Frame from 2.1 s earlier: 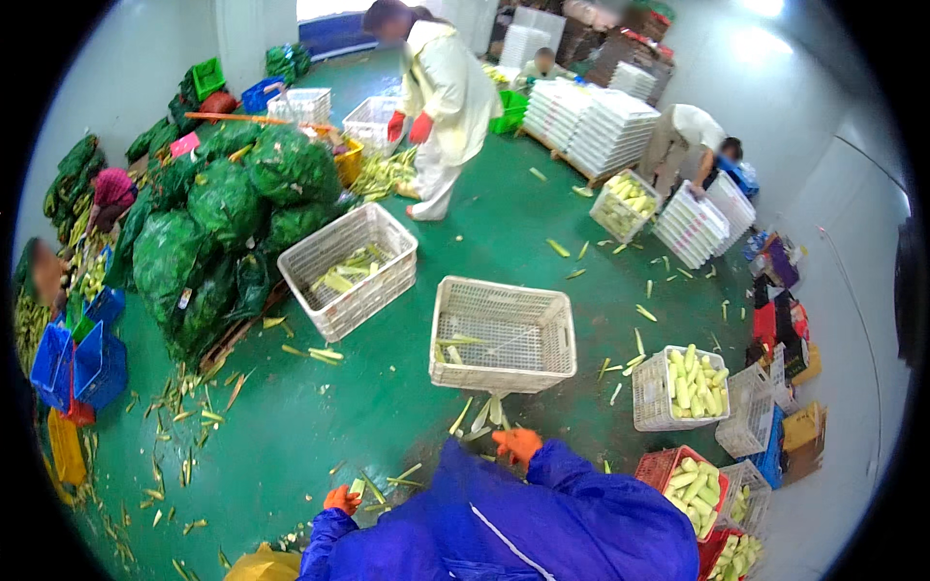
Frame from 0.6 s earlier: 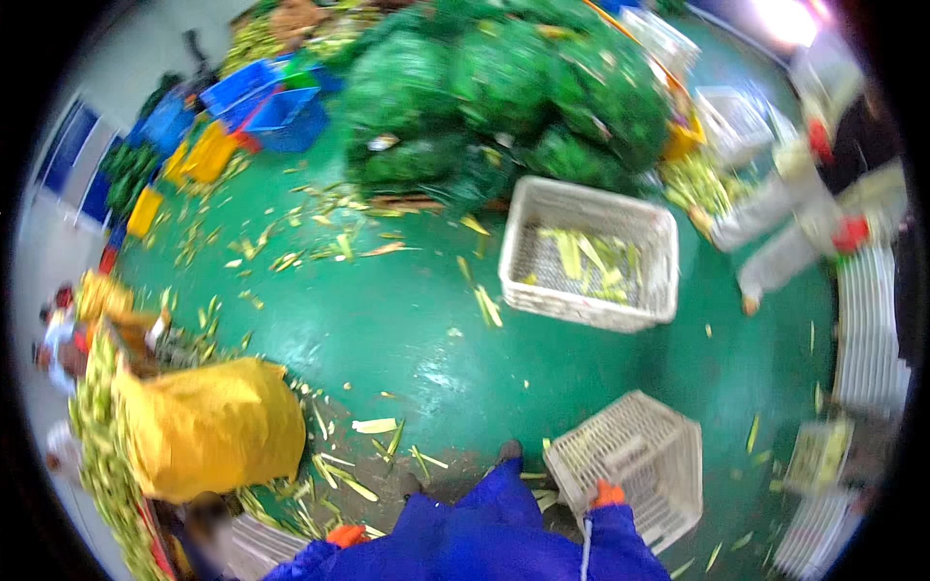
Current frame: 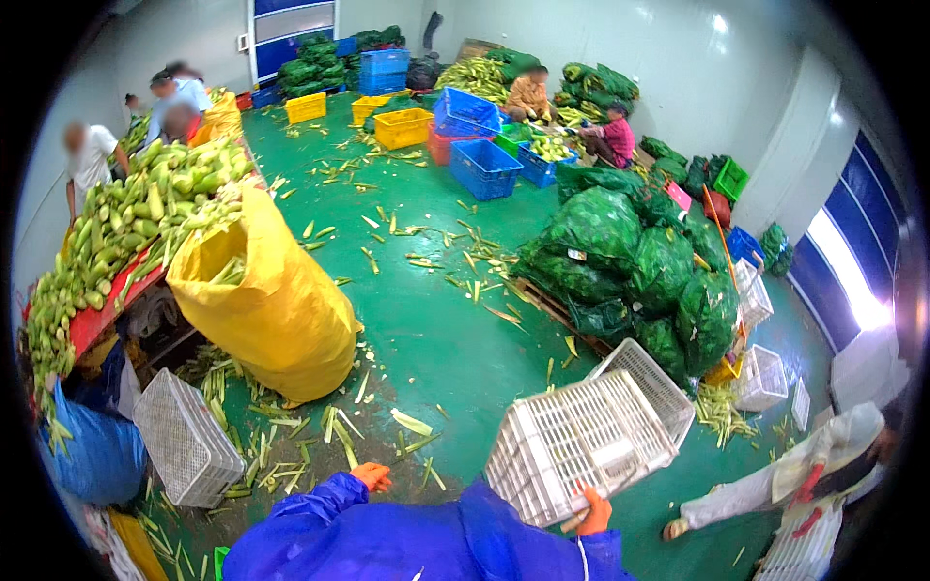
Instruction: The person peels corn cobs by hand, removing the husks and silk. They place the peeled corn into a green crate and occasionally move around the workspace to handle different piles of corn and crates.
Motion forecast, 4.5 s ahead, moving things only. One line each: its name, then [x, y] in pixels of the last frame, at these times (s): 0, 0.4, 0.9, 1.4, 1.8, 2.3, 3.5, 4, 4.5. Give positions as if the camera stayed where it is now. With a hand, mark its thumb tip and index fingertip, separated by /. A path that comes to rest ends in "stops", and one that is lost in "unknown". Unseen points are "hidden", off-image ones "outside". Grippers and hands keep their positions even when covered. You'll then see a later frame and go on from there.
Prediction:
white plastic crate: [578, 443] [401, 396] [223, 502] [137, 463] [144, 445] [147, 421] [98, 368] stops
small knife: hidden hidden [235, 449] hidden hidden hidden [95, 466] hidden hidden
left hand: [387, 467]/[387, 470] [311, 460]/[312, 457] [243, 558]/[257, 548] [197, 530]/[206, 528] outside [210, 572]/[220, 573] [125, 544]/[136, 545] outside unknown
right hand: [589, 492]/[581, 487] [453, 423]/[447, 420] [249, 487]/[254, 489] [139, 473]/[143, 464] [200, 487]/[200, 483] [195, 461]/[199, 455] [79, 450]/[91, 459] [72, 430]/[73, 421] [60, 443]/[65, 449]

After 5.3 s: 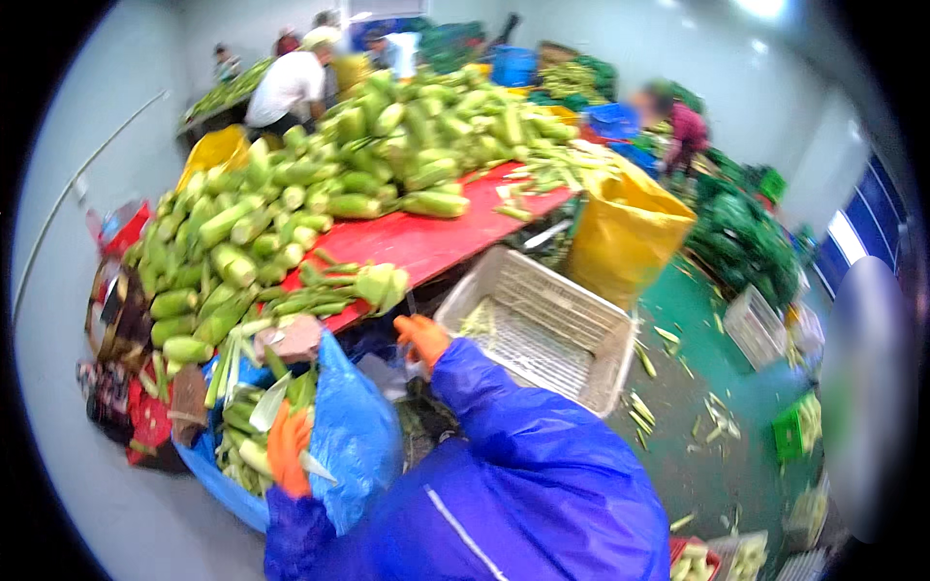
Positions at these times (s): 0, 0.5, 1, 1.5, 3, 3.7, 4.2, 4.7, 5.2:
small knife: [411, 317] [371, 256] hidden hidden [384, 416] [405, 416] [390, 405] [400, 399] [403, 397]
bunch of loose corn husks: [341, 288] [345, 289] [325, 310] [255, 379] [306, 437] hidden hidden hidden hidden
left hand: [287, 418]/[288, 400] [323, 283]/[287, 295] [298, 296]/[294, 293] [232, 385]/[223, 378] [333, 482]/[323, 487] [301, 419]/[282, 416] [287, 420]/[279, 412] [330, 425]/[296, 422] [329, 425]/[295, 421]
right hand: [404, 316]/[405, 324] [364, 261]/[385, 261] [307, 291]/[306, 306] [237, 367]/[238, 360] [397, 402]/[390, 395] [414, 399]/[407, 401] [404, 395]/[386, 394] [410, 389]/[393, 393] [415, 388]/[395, 388]

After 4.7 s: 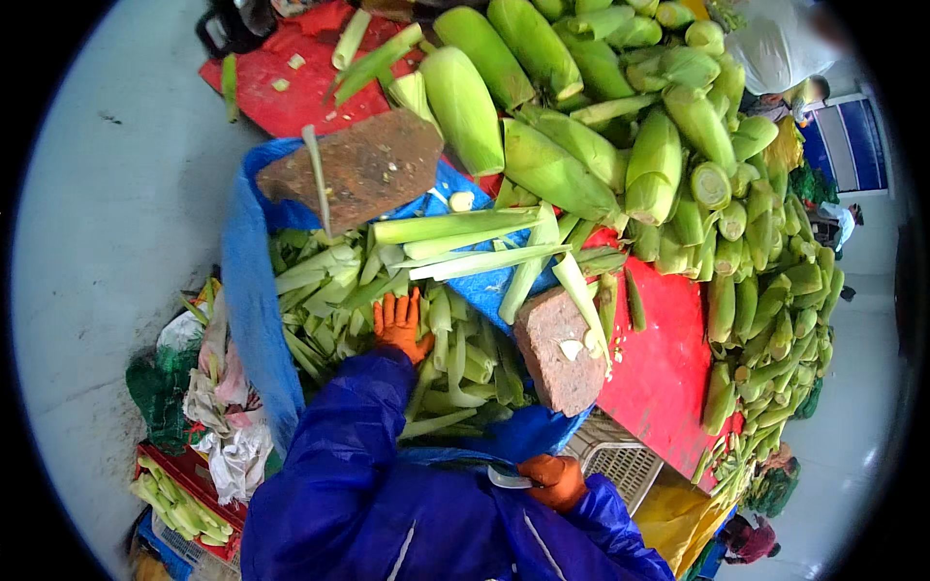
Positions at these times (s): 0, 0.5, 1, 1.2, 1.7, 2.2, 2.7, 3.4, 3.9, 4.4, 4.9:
small knife: [513, 479] [513, 472] [584, 474] [618, 457] [665, 399] [694, 355] [652, 382] [485, 472] [396, 501] [422, 471] [368, 441]
corn cob: [716, 397] [716, 397] [716, 397] [716, 397] [688, 382] [677, 359] [621, 391] [343, 431] [385, 444] [402, 458] [375, 429]
left hand: [430, 338]/[413, 290] [428, 325]/[414, 280] [405, 336]/[391, 298] [401, 377]/[392, 336] [380, 370]/[371, 348] [482, 351]/[472, 320] [612, 384]/[631, 327] [300, 400]/[349, 371] [349, 397]/[389, 383] [414, 470]/[404, 447] [360, 376]/[396, 369]
right hand: [528, 486]/[517, 470] [528, 484]/[522, 460] [578, 473]/[548, 464] [651, 442]/[636, 426] [699, 400]/[686, 409] [682, 364]/[666, 368] [630, 456]/[620, 375] [479, 492]/[475, 477] [447, 489]/[406, 477] [432, 480]/[434, 431] [389, 462]/[390, 437]

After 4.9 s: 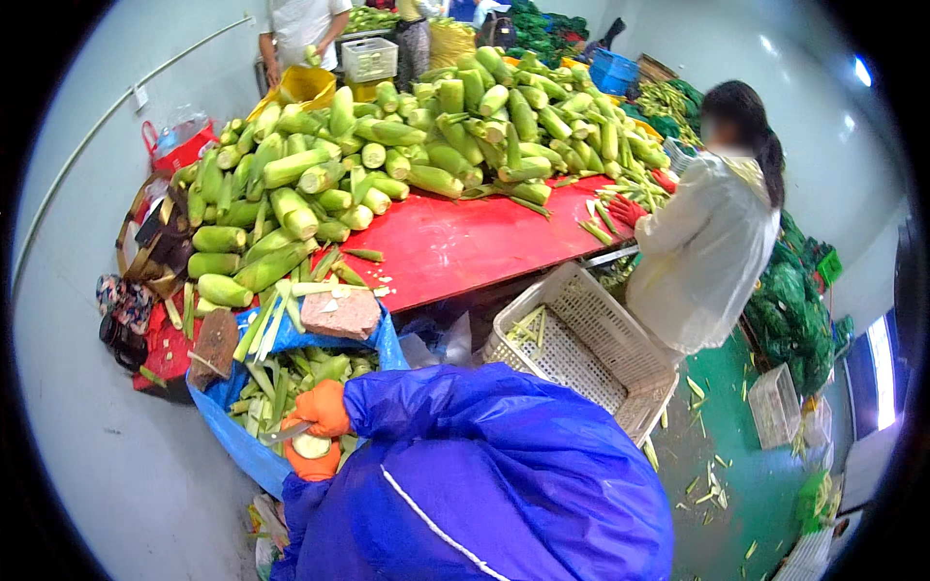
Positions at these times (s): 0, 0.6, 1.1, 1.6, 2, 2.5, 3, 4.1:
small knife: [288, 433] [314, 386] [290, 381] [288, 375] [287, 369] [296, 368] hidden hidden
corn cob: [311, 440] [276, 432] [289, 426] [327, 429] [295, 413] [281, 420] [263, 429] [259, 388]
left hand: [284, 424]/[299, 409] [256, 432]/[283, 401] [276, 417]/[287, 406] [305, 402]/[309, 395] [273, 411]/[281, 395] [233, 418]/[253, 395] [249, 423]/[233, 411] [287, 394]/[233, 366]
right hand: [307, 435]/[301, 426] [283, 395]/[303, 406] [303, 411]/[305, 412] [333, 413]/[323, 407] [301, 406]/[305, 412] [293, 391]/[293, 395] [286, 357]/[296, 347] [248, 396]/[257, 381]

